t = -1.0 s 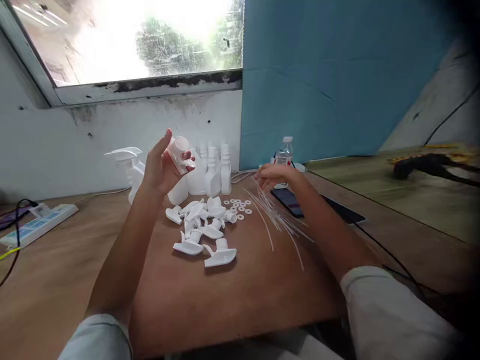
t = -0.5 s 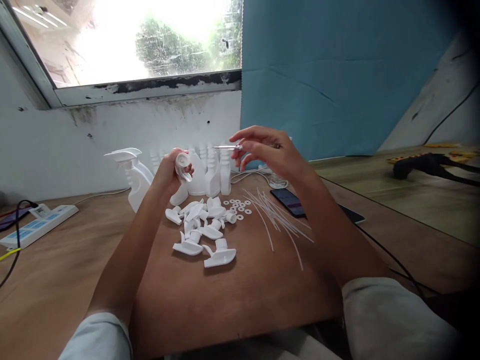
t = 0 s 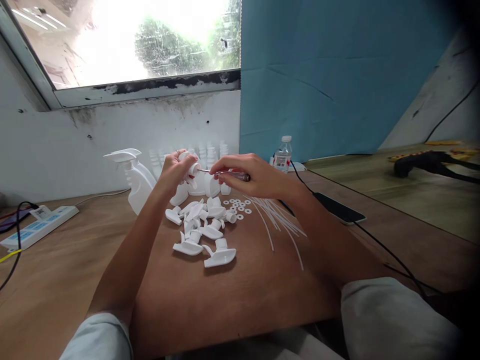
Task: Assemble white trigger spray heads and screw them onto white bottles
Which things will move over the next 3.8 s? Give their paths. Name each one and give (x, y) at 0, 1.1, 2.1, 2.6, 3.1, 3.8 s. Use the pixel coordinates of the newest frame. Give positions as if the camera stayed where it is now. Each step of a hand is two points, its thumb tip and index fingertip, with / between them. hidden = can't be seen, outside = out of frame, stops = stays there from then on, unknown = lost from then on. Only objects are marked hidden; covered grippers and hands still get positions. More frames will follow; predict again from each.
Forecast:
small clear-handled screwdriver: (223, 173) (220, 172) (208, 176) (210, 167) (243, 176) (226, 215)
white trigger spray head: (187, 166) (185, 166) (178, 164) (182, 164) (199, 186) (198, 209)
small white ring gasket: hidden hidden (176, 157) (188, 147) (211, 242) (218, 226)
left hand: (198, 157)/(190, 160) (195, 155)/(186, 162) (179, 145)/(174, 156) (181, 137)/(181, 153) (211, 193)/(201, 187) (202, 218)/(195, 210)
right hand: (221, 178)/(211, 178) (218, 167)/(209, 176) (210, 170)/(193, 171) (214, 171)/(198, 167) (234, 185)/(234, 195) (224, 232)/(226, 233)

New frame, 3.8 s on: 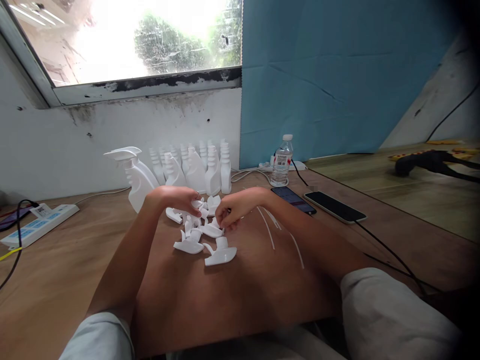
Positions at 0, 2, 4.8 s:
small clear-handled screwdriver: (227, 213) (257, 166) hidden
white trigger spray head: (122, 156) (211, 167) hidden
white plastic bottle: (139, 189) (205, 215) (162, 184)
left hand: (202, 216)/(196, 208) (196, 167)/(190, 163) (166, 177)/(158, 182)
right hand: (224, 230)/(226, 231) (222, 201)/(214, 154) unknown

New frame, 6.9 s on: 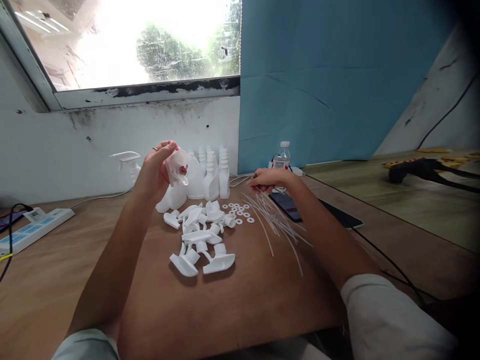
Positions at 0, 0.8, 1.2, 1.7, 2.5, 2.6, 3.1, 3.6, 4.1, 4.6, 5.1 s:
small clear-handled screwdriver: (255, 178) (228, 165) (230, 173) (229, 182) (222, 174) (222, 173) (225, 175) (227, 165) (247, 164) (260, 157) (270, 151)
white trigger spray head: (177, 167) (187, 178) (188, 175) (187, 180) (183, 173) (184, 173) (189, 177) (193, 182) (190, 211) (174, 223) (156, 237)
small white ring gasket: hidden hidden hidden hidden (180, 163) (182, 164) (187, 168) (192, 153) (231, 191) (260, 221) (260, 221)
left hand: (179, 144)/(177, 151) (197, 157)/(190, 163) (196, 155)/(188, 163) (200, 156)/(188, 166) (188, 149)/(185, 162) (188, 148)/(186, 162) (194, 153)/(194, 166) (201, 159)/(200, 169) (196, 216)/(194, 212) (192, 199)/(192, 199) (132, 182)/(124, 175)
right hand: (244, 186)/(256, 190) (230, 157)/(222, 165) (224, 173)/(219, 174) (221, 185)/(209, 192) (217, 173)/(204, 180) (217, 172)/(205, 178) (219, 174)/(211, 185) (229, 165)/(214, 170) (232, 159)/(242, 179) (242, 152)/(247, 172) (251, 142)/(254, 164)

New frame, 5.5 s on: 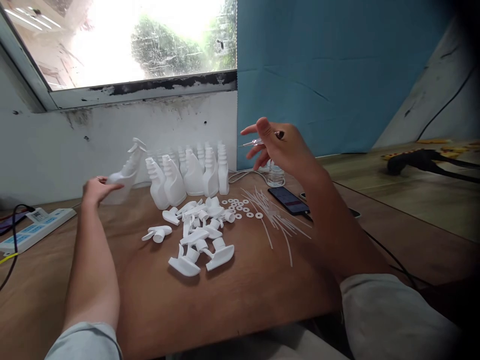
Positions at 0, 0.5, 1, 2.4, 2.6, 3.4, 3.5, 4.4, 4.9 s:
small clear-handled screwdriver: (263, 140) (251, 137) (249, 148) (349, 75) (331, 87) (240, 247) (234, 262) (277, 185) (263, 197)
white trigger spray head: (138, 146) (226, 141) (245, 182) (300, 123) (295, 124) (226, 263) (228, 273) (213, 270) (213, 268)
white plastic bottle: (120, 182) (136, 123) (158, 125) (143, 184) stops
thin white dip tube: hidden hidden hidden (293, 43) (253, 60) (330, 256) (339, 288) (303, 229) hidden
left hand: (126, 187)/(114, 183) (128, 144)/(123, 132) (156, 153)/(164, 144) (148, 194)/(139, 193) (144, 194)/(134, 194) (235, 275)/(240, 299) (241, 280)/(237, 302) (222, 263)/(227, 291) (222, 261)/(228, 287)
right hand: (253, 121)/(243, 141) (253, 113)/(237, 141) (224, 169)/(230, 158) (300, 99)/(293, 99) (286, 107)/(285, 107) (243, 270)/(249, 270) (247, 290)/(257, 283) (272, 192)/(265, 189) (270, 208)/(259, 214)

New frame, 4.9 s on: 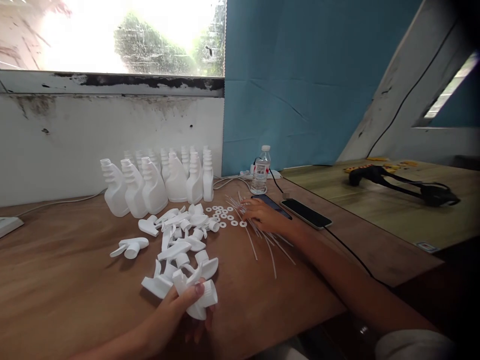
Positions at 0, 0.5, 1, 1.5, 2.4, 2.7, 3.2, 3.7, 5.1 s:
small clear-handled screwdriver: (247, 205) (240, 207) (230, 263) (238, 280) (232, 266) (230, 262) (227, 260) (224, 265) (288, 194)
white trigger spray head: (195, 293) (199, 281) (187, 285) (191, 279) (189, 282) (187, 281) (190, 290) (189, 288) (209, 349)
left hand: (204, 280)/(211, 310) (197, 279)/(210, 286) (191, 266)/(194, 288) (195, 263)/(199, 285) (194, 268)/(197, 290) (193, 268)/(193, 292) (196, 275)/(194, 294) (196, 271)/(195, 291) (220, 351)/(237, 320)
right hand: (254, 217)/(244, 223) (243, 222)/(231, 205) (236, 264)/(228, 261) (236, 280)/(226, 283) (229, 257)/(237, 273) (229, 253)/(232, 268) (227, 249)/(235, 259) (224, 253)/(229, 263) (284, 189)/(290, 198)

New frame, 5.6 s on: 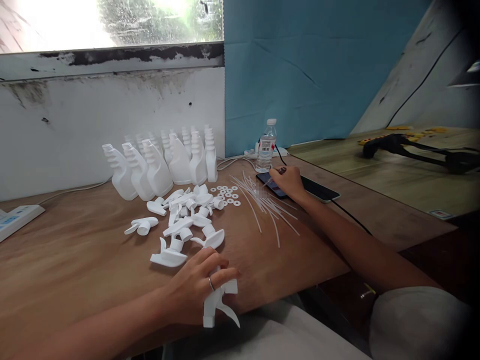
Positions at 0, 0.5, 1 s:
small clear-handled screwdriver: (275, 175) (272, 178) (264, 186)
white trigger spray head: (219, 301) (220, 286) (223, 291)
left hand: (231, 306)/(240, 277) (232, 299)/(232, 258) (240, 336)/(235, 260)
right hand: (274, 171)/(281, 179) (271, 173)/(275, 179) (261, 178)/(263, 180)

